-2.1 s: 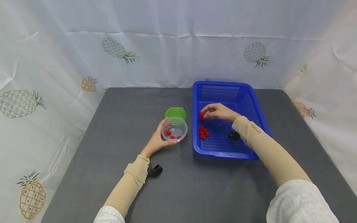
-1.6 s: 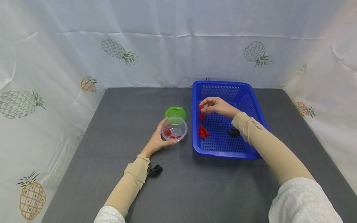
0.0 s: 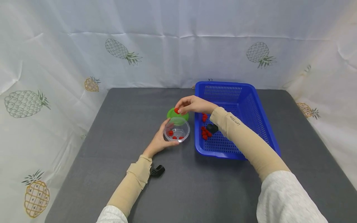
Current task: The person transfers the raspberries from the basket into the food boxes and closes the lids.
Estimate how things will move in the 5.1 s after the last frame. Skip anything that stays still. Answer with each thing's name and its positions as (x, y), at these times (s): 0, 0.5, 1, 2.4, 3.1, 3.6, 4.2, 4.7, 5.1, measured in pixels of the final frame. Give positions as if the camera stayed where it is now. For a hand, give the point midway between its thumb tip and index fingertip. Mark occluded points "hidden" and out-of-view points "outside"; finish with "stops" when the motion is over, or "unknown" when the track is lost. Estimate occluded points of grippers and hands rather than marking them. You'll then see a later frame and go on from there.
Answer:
red raspberry: (177, 110) (176, 114) (175, 121) (180, 130) stops
right hand: (177, 110) (175, 114) (174, 123) (172, 124) (179, 107) (201, 100) (205, 113) (205, 119) (205, 121)

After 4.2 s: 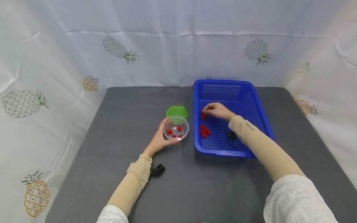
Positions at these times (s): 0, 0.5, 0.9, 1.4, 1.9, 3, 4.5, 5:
red raspberry: (203, 118) (203, 118) (203, 117) (203, 116) (202, 110) (204, 103) (171, 122) (174, 124)
right hand: (204, 112) (204, 118) (204, 120) (203, 118) (203, 112) (206, 101) (171, 120) (172, 124)

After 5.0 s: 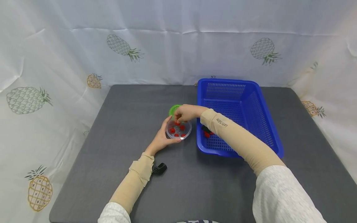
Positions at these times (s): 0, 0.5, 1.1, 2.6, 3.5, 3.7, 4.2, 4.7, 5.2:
red raspberry: (206, 111) (206, 111) (206, 111) (206, 111) (206, 111) (207, 111) (207, 103) (206, 91) (195, 94)
right hand: (176, 123) (176, 125) (174, 123) (211, 106) (206, 111) (206, 111) (207, 103) (206, 90) (195, 94)

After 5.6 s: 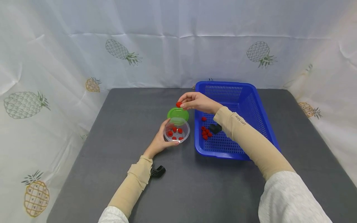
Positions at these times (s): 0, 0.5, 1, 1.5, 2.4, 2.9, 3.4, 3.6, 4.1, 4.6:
red raspberry: (179, 104) (172, 114) (173, 124) (174, 127) (174, 130) stops
right hand: (180, 104) (173, 113) (173, 122) (174, 126) (174, 128) (172, 119) (187, 101) (196, 97) (205, 106) (204, 119)

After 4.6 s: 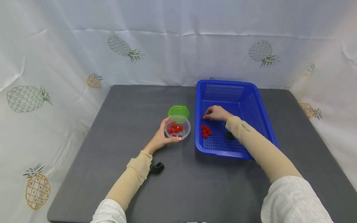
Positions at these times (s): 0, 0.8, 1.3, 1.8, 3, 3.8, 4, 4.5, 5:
red raspberry: (204, 117) (206, 115) (208, 110) (209, 105) (190, 102) (177, 110) (175, 112) (174, 118) (174, 124)
right hand: (205, 118) (206, 118) (209, 110) (209, 105) (188, 102) (176, 110) (174, 112) (174, 118) (174, 124)

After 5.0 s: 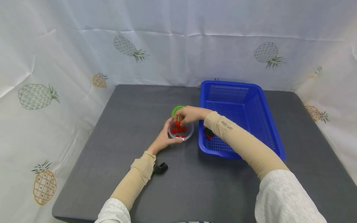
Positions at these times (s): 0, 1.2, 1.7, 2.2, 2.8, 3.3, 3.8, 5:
right hand: (177, 124) (176, 124) (175, 121) (186, 108) (211, 116) (212, 127) (211, 131) (210, 124)

